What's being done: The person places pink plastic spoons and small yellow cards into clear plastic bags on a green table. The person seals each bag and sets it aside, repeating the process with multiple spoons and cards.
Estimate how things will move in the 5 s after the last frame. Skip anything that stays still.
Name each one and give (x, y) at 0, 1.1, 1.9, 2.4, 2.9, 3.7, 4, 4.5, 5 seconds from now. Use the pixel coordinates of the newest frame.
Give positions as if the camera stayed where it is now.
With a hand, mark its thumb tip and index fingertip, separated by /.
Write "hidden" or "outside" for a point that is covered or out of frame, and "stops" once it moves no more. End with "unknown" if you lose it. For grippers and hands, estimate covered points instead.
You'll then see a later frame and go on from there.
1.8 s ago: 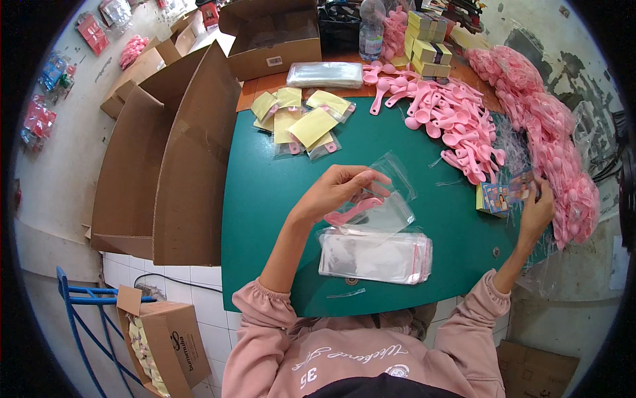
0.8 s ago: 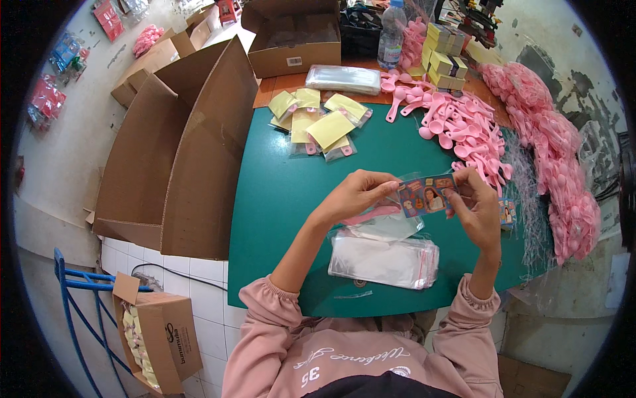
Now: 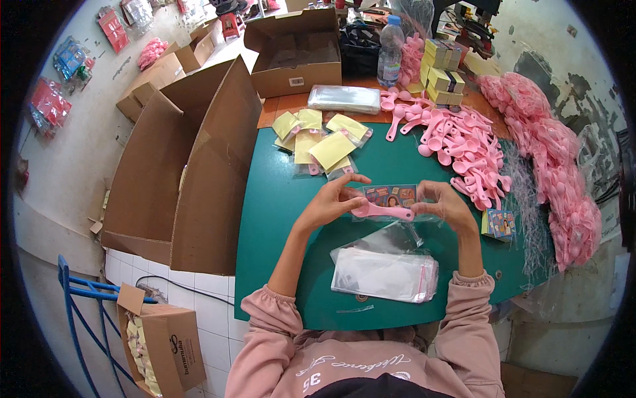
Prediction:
clear plastic bag: (390, 202) (371, 196) (365, 194) (375, 196) (373, 196) (315, 142) stops
pink plastic spoon: (383, 211) hidden (374, 209) (384, 207) (384, 214) (325, 160) stops
yellow card with printed front: (390, 197) (370, 185) (365, 183) (373, 184) (372, 189) (314, 137) stops
clear plastic bag: (383, 240) (383, 240) (383, 240) (383, 240) (383, 240) (383, 240) (398, 236) stops
left hand: (368, 203)/(369, 181) (360, 222)/(344, 199) (357, 208)/(367, 209) (364, 220)/(363, 207) (361, 214)/(356, 213) (319, 164)/(312, 143) (387, 228)/(384, 212) (394, 229)/(394, 221) (395, 225)/(391, 219)
right hand: (413, 204)/(417, 201) (369, 241)/(371, 229) (430, 193)/(429, 171) (392, 217)/(392, 211) (389, 208)/(393, 206) (523, 146)/(525, 134) (472, 166)/(469, 156) (485, 166)/(480, 157) (459, 204)/(452, 190)

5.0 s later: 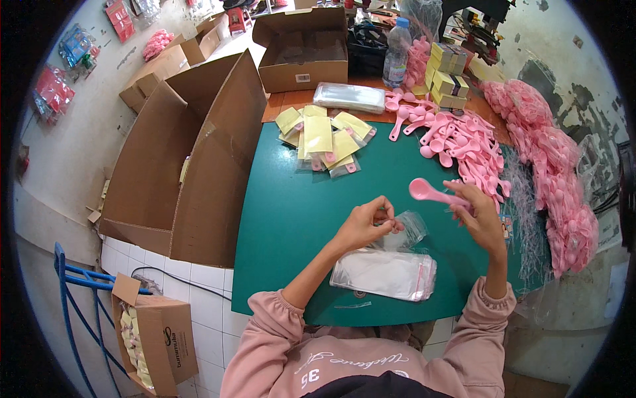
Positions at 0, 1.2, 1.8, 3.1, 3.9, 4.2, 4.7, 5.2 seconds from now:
clear plastic bag: (399, 232) (399, 232) (362, 205) (397, 212) (388, 199) (389, 183) (372, 185) (369, 182)
pink plastic spoon: (437, 195) (397, 236) (348, 222) (383, 225) (379, 207) (393, 187) (384, 191) (374, 195)
yellow card with printed front: (507, 228) (507, 228) (498, 226) (425, 212) (384, 194) (387, 178) (371, 176) (371, 173)
left hand: (394, 224)/(391, 218) (404, 221)/(412, 228) (322, 183)/(357, 169) (403, 201)/(411, 191) (359, 199)/(362, 186) (360, 190)/(357, 176) (365, 217)/(355, 190) (355, 202)/(358, 186)
right hand: (459, 206)/(452, 192) (428, 211)/(429, 210) (513, 219)/(519, 218) (435, 213)/(440, 207) (401, 203)/(403, 200) (401, 197)/(402, 182) (372, 231)/(373, 219) (413, 212)/(415, 207)

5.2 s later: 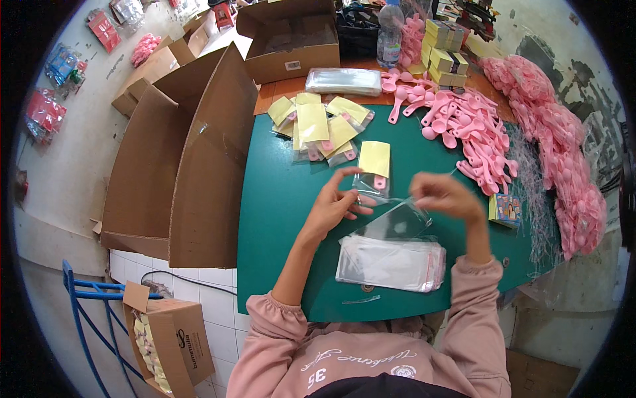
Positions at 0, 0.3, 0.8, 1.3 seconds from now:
pink plastic spoon: (380, 181) (383, 189) (391, 189) (392, 189)
left hand: (360, 190)/(362, 173) (367, 195)/(376, 198) (371, 204)/(370, 186) (371, 198)/(366, 194)
right hand: (422, 198)/(423, 192) (451, 166)/(453, 147) (397, 197)/(399, 191) (401, 194)/(401, 193)

